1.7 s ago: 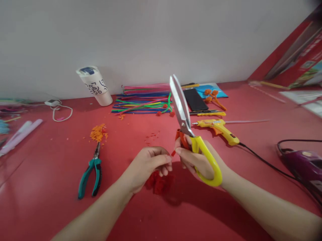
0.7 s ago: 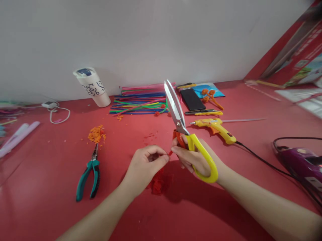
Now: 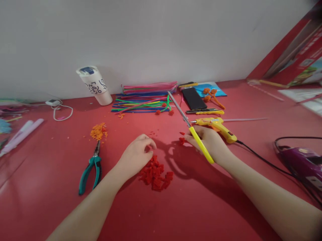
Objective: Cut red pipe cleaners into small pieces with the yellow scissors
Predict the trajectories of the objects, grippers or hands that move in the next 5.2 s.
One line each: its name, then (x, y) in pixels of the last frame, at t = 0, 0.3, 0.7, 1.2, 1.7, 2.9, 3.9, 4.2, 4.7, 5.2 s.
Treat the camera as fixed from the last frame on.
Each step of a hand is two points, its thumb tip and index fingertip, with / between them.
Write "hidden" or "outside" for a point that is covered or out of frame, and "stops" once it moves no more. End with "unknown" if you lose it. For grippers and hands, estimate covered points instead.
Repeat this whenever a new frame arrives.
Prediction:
yellow-handled scissors: (192, 129) (187, 133) (184, 137) (179, 142) (183, 136) (176, 154) (175, 155) (175, 155) (178, 143) (182, 137)
small red pipe cleaner piece: hidden hidden hidden (168, 156) (169, 155) (145, 131) (141, 128) (141, 128) (156, 136) (171, 152)
left hand: (149, 151)/(155, 150) (151, 157)/(157, 161) (151, 157)/(155, 159) (170, 158)/(166, 152) (166, 148)/(165, 154) (146, 133)/(146, 134) (145, 133)/(145, 133) (145, 132)/(145, 134) (157, 140)/(158, 142) (174, 156)/(173, 156)
right hand: (186, 137)/(192, 140) (184, 141)/(192, 143) (182, 145)/(188, 147) (170, 156)/(174, 157) (172, 151)/(176, 154) (176, 158)/(182, 155) (175, 158)/(183, 159) (175, 159)/(184, 159) (171, 150)/(178, 156) (171, 149)/(176, 153)

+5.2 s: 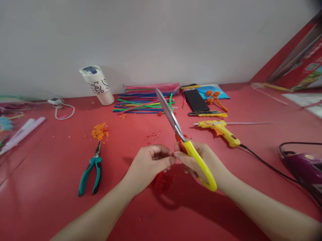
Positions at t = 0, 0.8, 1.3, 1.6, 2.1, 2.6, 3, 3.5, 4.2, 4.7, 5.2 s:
yellow-handled scissors: (185, 140) (175, 157) (175, 157) (175, 157) (176, 156) (193, 136) (189, 141) (176, 156) (176, 158) (176, 158) (185, 139)
small red pipe cleaner piece: (174, 155) (142, 131) (141, 130) (141, 129) (142, 130) (174, 153) (175, 158) (147, 131) (145, 129) (144, 128) (163, 141)
left hand: (177, 159)/(176, 159) (145, 135)/(144, 136) (145, 135)/(145, 136) (145, 135)/(145, 136) (145, 134)/(145, 136) (172, 154)/(174, 157) (175, 158)/(174, 158) (149, 135)/(150, 135) (148, 135)/(149, 135) (148, 135)/(149, 135) (164, 146)/(165, 148)
right hand: (173, 152)/(179, 156) (174, 162)/(184, 159) (174, 163)/(183, 161) (174, 164)/(185, 162) (175, 161)/(186, 163) (177, 147)/(176, 151) (176, 152)/(181, 157) (174, 160)/(181, 157) (176, 162)/(182, 161) (175, 161)/(183, 162) (176, 150)/(178, 156)

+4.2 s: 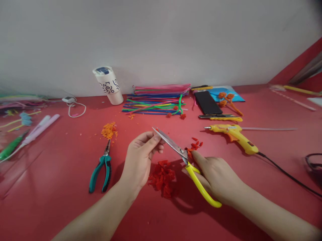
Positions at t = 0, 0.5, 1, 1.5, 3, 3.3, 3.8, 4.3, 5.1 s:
yellow-handled scissors: (187, 162) (187, 162) (198, 143) (206, 142) (184, 161) (183, 161) (184, 160) (204, 139) (206, 130)
small red pipe cleaner piece: (157, 131) (156, 129) (176, 145) (188, 161) (153, 131) (153, 131) (152, 131) (180, 151) hidden
left hand: (160, 137)/(161, 137) (160, 137)/(161, 137) (176, 149)/(177, 152) (188, 159)/(191, 167) (156, 138)/(155, 139) (156, 137)/(156, 137) (155, 136)/(155, 137) (181, 156)/(180, 157) (160, 146)/(161, 147)
right hand: (187, 166)/(192, 165) (186, 166)/(194, 167) (188, 154)/(190, 160) (189, 160)/(192, 162) (183, 166)/(193, 164) (184, 166)/(192, 164) (185, 165)/(193, 164) (189, 152)/(191, 162) (208, 140)/(214, 144)

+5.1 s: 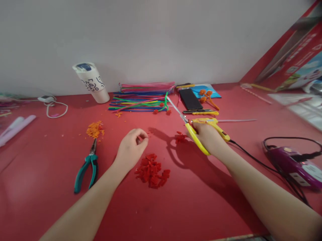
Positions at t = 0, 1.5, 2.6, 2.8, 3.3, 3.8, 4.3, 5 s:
yellow-handled scissors: (187, 124) (176, 143) (171, 153) (171, 153) (172, 153) (173, 147) (187, 134) (174, 149)
small red pipe cleaner piece: hidden (169, 155) (140, 124) (139, 124) (139, 124) (143, 127) (171, 154) (145, 130)
left hand: (147, 141)/(148, 142) (171, 159)/(171, 158) (142, 130)/(143, 130) (142, 129)/(143, 129) (142, 129)/(143, 128) (146, 131)/(147, 133) (172, 154)/(173, 157) (148, 133)/(148, 133)
right hand: (189, 132)/(195, 136) (172, 155)/(176, 158) (170, 157)/(178, 153) (170, 157)/(178, 154) (170, 158)/(179, 157) (169, 153)/(180, 157) (170, 147)/(174, 151) (174, 155)/(180, 152)

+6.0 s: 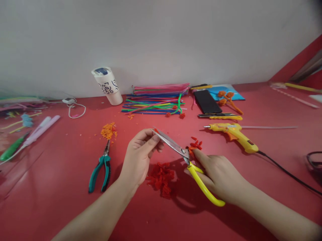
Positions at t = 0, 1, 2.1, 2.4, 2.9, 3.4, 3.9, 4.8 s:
yellow-handled scissors: (189, 163) (188, 162) (198, 143) (191, 156) (186, 161) (186, 161) (186, 161) (205, 144)
small red pipe cleaner piece: (155, 131) (153, 131) (185, 160) (161, 135) (153, 131) (152, 130) (151, 130) (188, 164)
left hand: (159, 136)/(159, 136) (157, 136)/(157, 134) (186, 162)/(184, 163) (163, 139)/(162, 141) (157, 136)/(158, 137) (157, 136)/(158, 137) (156, 136)/(158, 136) (190, 164)/(191, 168)
right hand: (187, 166)/(194, 165) (186, 166)/(196, 167) (186, 158)/(192, 161) (188, 164)/(197, 162) (187, 164)/(193, 161) (187, 165)/(193, 163) (186, 166)/(195, 164) (185, 159)/(188, 160)

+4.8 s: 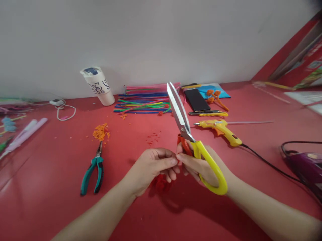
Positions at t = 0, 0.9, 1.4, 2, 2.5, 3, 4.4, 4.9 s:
yellow-handled scissors: (193, 140) (177, 157) (177, 157) (177, 158) (177, 157) (194, 136) (193, 137) (181, 145)
small red pipe cleaner piece: (178, 159) (143, 129) (142, 128) (142, 129) (143, 128) (171, 152) (176, 157) (172, 157)
left hand: (179, 160)/(181, 163) (147, 134)/(149, 136) (146, 133)/(148, 134) (146, 134)/(149, 134) (146, 133)/(148, 133) (173, 157)/(171, 158) (177, 157)/(176, 164) (173, 160)/(170, 168)
right hand: (175, 155)/(178, 156) (178, 160)/(183, 157) (176, 162)/(183, 156) (175, 161)/(183, 161) (175, 161)/(186, 163) (177, 148)/(180, 156) (178, 152)/(179, 155) (177, 162)/(179, 166)

